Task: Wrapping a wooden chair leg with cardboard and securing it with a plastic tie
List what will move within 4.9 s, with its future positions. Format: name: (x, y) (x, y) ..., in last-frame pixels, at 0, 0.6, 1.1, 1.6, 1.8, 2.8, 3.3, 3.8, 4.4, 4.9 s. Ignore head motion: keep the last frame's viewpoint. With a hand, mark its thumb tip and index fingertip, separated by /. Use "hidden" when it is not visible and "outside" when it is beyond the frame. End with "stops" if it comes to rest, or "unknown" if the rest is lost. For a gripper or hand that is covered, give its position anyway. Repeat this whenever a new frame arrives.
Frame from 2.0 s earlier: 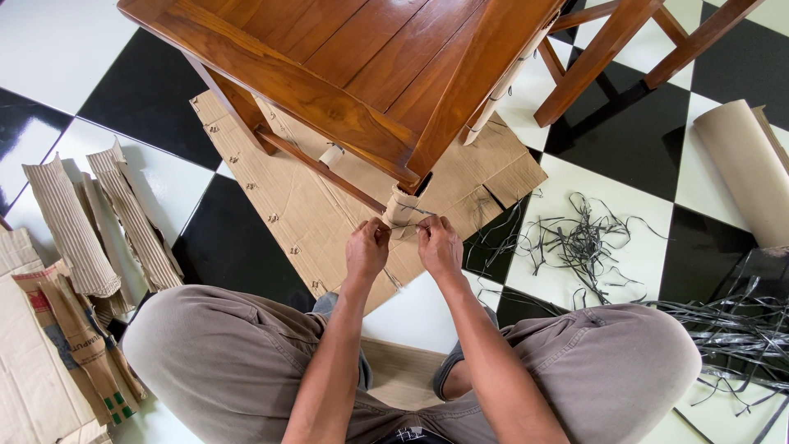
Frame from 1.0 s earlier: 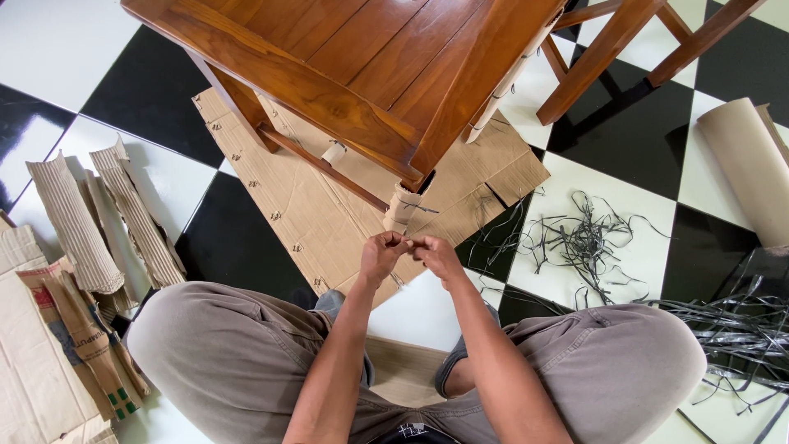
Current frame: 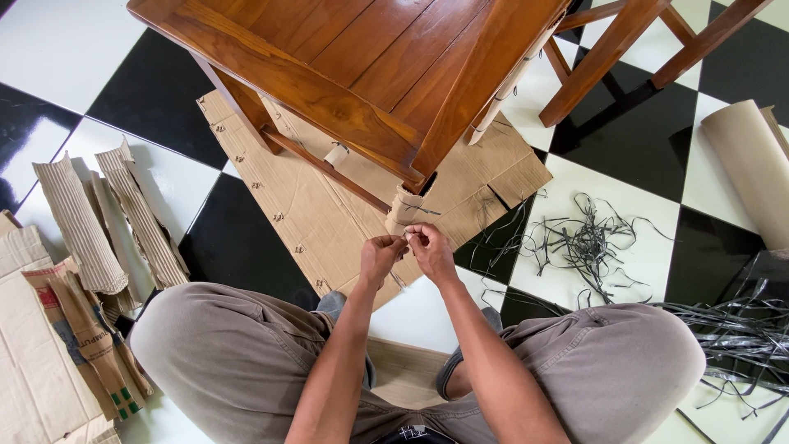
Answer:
left hand: (406, 242)/(407, 242) (402, 242)/(399, 234) (397, 229)/(399, 233) (399, 232)/(402, 234) (399, 232)/(401, 235) (401, 237)/(400, 231) (397, 234)/(398, 231) (391, 231)/(391, 228) (395, 230)/(392, 226) (409, 245)/(407, 245)
right hand: (407, 235)/(404, 231) (411, 238)/(404, 232) (406, 235)/(404, 232) (409, 233)/(406, 231) (409, 235)/(402, 230) (407, 236)/(403, 231) (408, 235)/(404, 232) (417, 232)/(424, 228) (415, 242)/(417, 243) (427, 259)/(427, 258)

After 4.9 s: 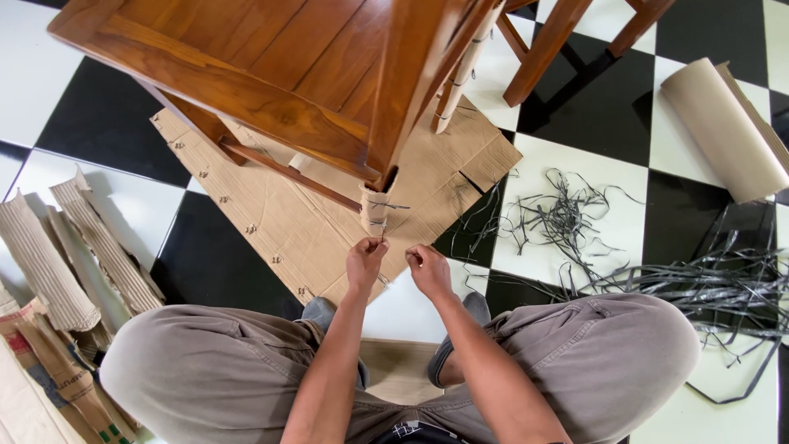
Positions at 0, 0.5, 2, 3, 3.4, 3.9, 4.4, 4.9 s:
black plastic tie: hidden hidden (405, 263) (378, 239) (376, 236) (385, 243) (385, 251) (385, 250)
left hand: (388, 245)/(386, 245) (404, 272)/(403, 268) (403, 275)/(402, 273) (366, 247)/(362, 208) (365, 236)/(366, 227) (375, 246)/(375, 246) (386, 247)/(387, 251) (386, 256)/(385, 256)
right hand: (407, 257)/(407, 256) (447, 268)/(447, 259) (405, 250)/(407, 247) (400, 231)/(397, 211) (402, 224)/(405, 209) (396, 249)/(398, 252) (385, 261)/(389, 263) (392, 258)/(392, 256)

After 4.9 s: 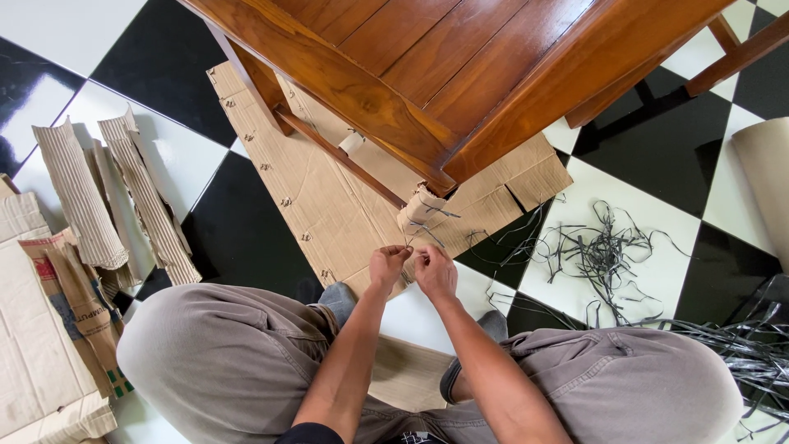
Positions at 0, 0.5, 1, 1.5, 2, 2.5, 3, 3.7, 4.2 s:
left hand: (411, 252)/(409, 253) (411, 266)/(412, 261) (406, 259)/(407, 257) (401, 237)/(406, 237) (406, 240)/(413, 237) (407, 254)/(411, 235) (406, 253)/(407, 247) (390, 241)/(391, 245) (390, 238)/(392, 241)
right hand: (419, 256)/(419, 254) (404, 246)/(405, 242) (416, 252)/(407, 247) (409, 247)/(407, 246) (413, 249)/(409, 250) (411, 248)/(408, 248) (412, 250)/(408, 251) (426, 239)/(430, 242) (435, 241)/(436, 242)

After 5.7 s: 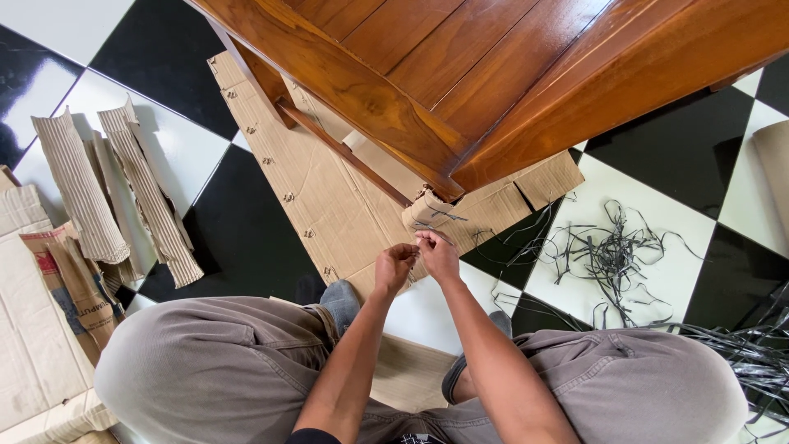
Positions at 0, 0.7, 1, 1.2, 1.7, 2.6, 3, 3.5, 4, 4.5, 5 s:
left hand: (414, 263)/(417, 252) (407, 237)/(405, 227) (411, 238)/(412, 239) (408, 238)/(411, 241) (410, 239)/(414, 244) (409, 239)/(411, 242) (412, 246)/(412, 241) (404, 237)/(403, 237) (402, 234)/(402, 234) (413, 239)/(412, 238) (412, 238)/(413, 237)
right hand: (418, 240)/(414, 236) (418, 242)/(417, 240) (419, 243)/(417, 241) (418, 245)/(417, 245) (420, 248)/(419, 247) (420, 248)/(414, 243) (418, 248)/(413, 244) (423, 241)/(425, 240) (424, 242)/(424, 243) (415, 251)/(417, 254) (414, 252)/(415, 256)

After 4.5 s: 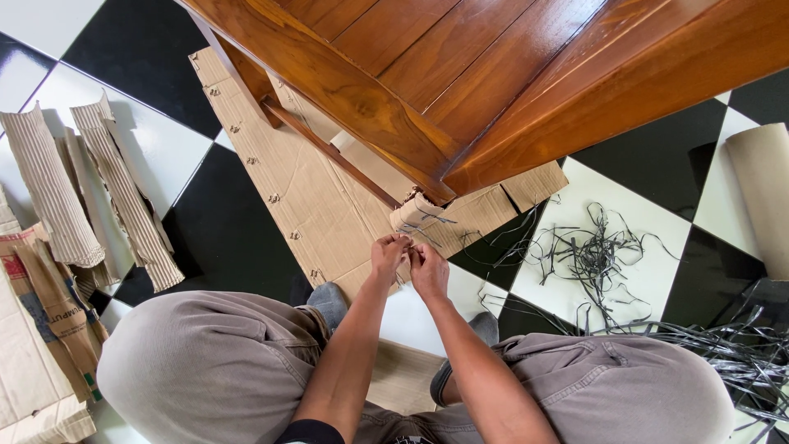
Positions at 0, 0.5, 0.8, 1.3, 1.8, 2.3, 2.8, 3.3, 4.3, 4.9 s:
wooden chair: (432, 64) (432, 64) (432, 64) (432, 64) (440, 18) (445, 30) (435, 20) outside (373, 13) outside
cardboard leg wrap: (414, 213) (414, 213) (414, 213) (414, 213) (430, 215) (432, 214) (439, 192) (472, 165) (486, 175) (533, 131)
black plastic tie: (408, 241) (408, 242) (408, 244) (487, 174) stops
flat cardboard sheet: (351, 189) (351, 189) (351, 189) (351, 189) (351, 189) (351, 189) (351, 189) (401, 156) (401, 187) (426, 169)
left hand: (408, 240)/(407, 239) (407, 239)/(408, 238) (407, 242)/(407, 239) (342, 149)/(341, 144) (302, 13)/outside outside outside outside (201, 90)/(154, 94) (276, 99)/(254, 82)
right hand: (410, 252)/(412, 255) (409, 253)/(410, 257) (411, 261)/(414, 263) (480, 194)/(482, 191) (454, 135)/(535, 97) (463, 149)/(510, 120) (473, 118)/(511, 96) (513, 77)/(533, 66) (519, 107)/(523, 81) (586, 27)/(591, 12)

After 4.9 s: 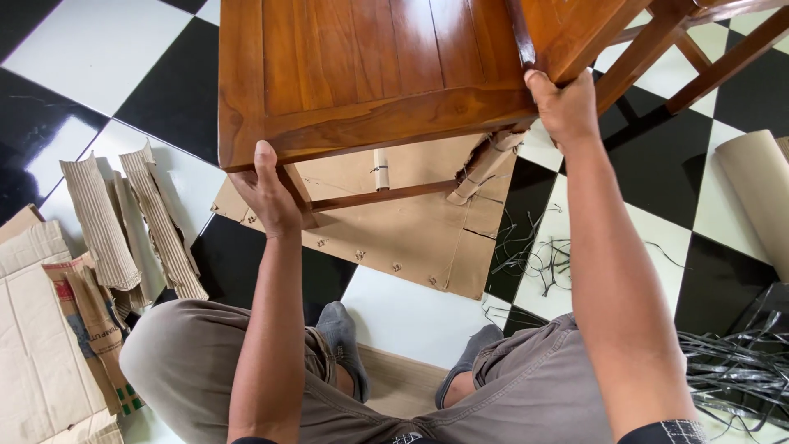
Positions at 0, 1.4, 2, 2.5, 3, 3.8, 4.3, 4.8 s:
wooden chair: (382, 55) (355, 102) stops
cardboard leg wrap: (483, 168) (506, 173) stops
black plastic tie: hidden hidden (504, 322) (503, 321) (499, 316) (495, 321) (514, 301) (485, 284)
flat cardboard sheet: (394, 203) (411, 215) stops
left hand: (262, 150)/(246, 137) (462, 257)/(461, 255) (505, 332)/(501, 334) (490, 328)/(487, 328) (483, 321)/(479, 322) (485, 320)/(483, 320) (514, 300)/(512, 297) (487, 275)/(488, 280)
right hand: (531, 77)/(537, 64) (522, 262)/(517, 260) (513, 339)/(510, 337) (511, 334)/(508, 332) (513, 319)/(521, 313) (534, 318)/(536, 299) (523, 295)/(527, 289) (491, 300)/(493, 300)

